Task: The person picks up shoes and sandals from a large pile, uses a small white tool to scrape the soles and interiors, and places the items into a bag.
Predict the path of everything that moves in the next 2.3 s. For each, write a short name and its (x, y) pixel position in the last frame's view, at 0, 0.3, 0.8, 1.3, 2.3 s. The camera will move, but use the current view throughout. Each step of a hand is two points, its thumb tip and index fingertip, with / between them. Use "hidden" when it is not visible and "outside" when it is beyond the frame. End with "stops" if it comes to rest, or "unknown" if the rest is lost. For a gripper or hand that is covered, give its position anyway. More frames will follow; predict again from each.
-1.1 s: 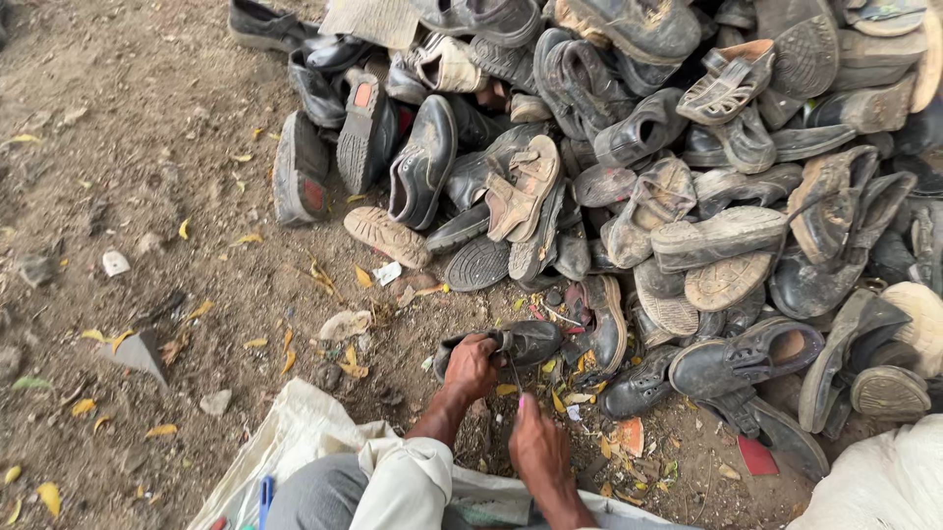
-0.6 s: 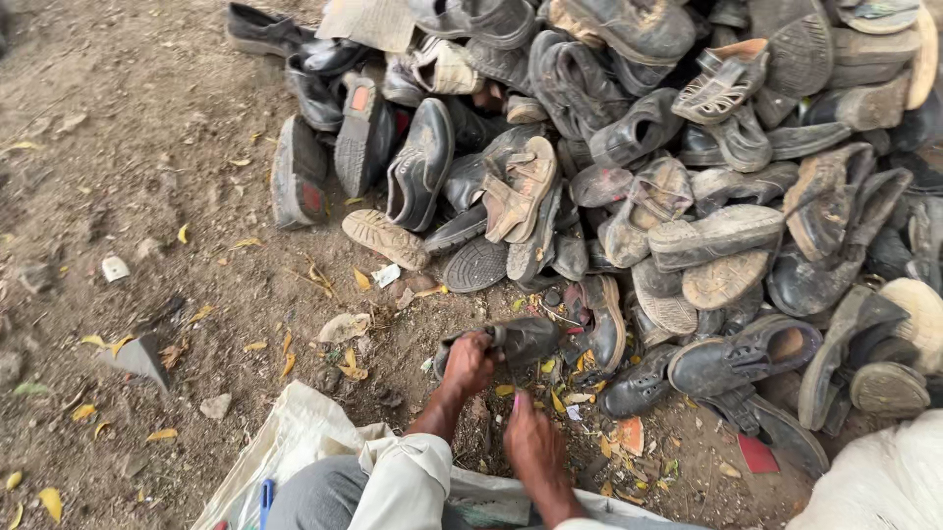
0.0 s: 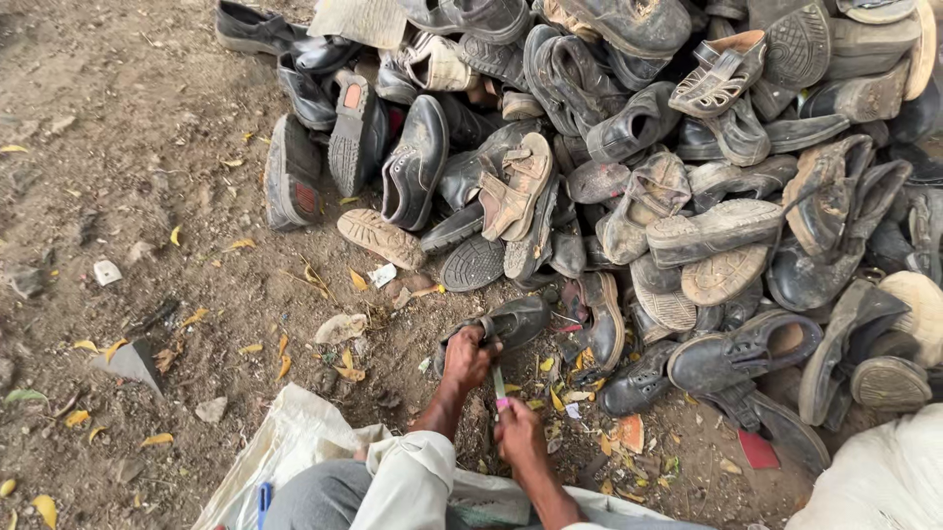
small knife with pink handle: (501, 396) (500, 394) (496, 383) (484, 387) (497, 416)
left hand: (499, 343)/(493, 340) (502, 348)/(495, 346) (501, 345)/(491, 344) (496, 338)/(493, 337) (514, 368)/(503, 367)
right hand: (505, 402)/(498, 398) (504, 382)/(496, 381) (496, 387)/(488, 386) (482, 393)/(480, 399) (502, 423)/(491, 420)

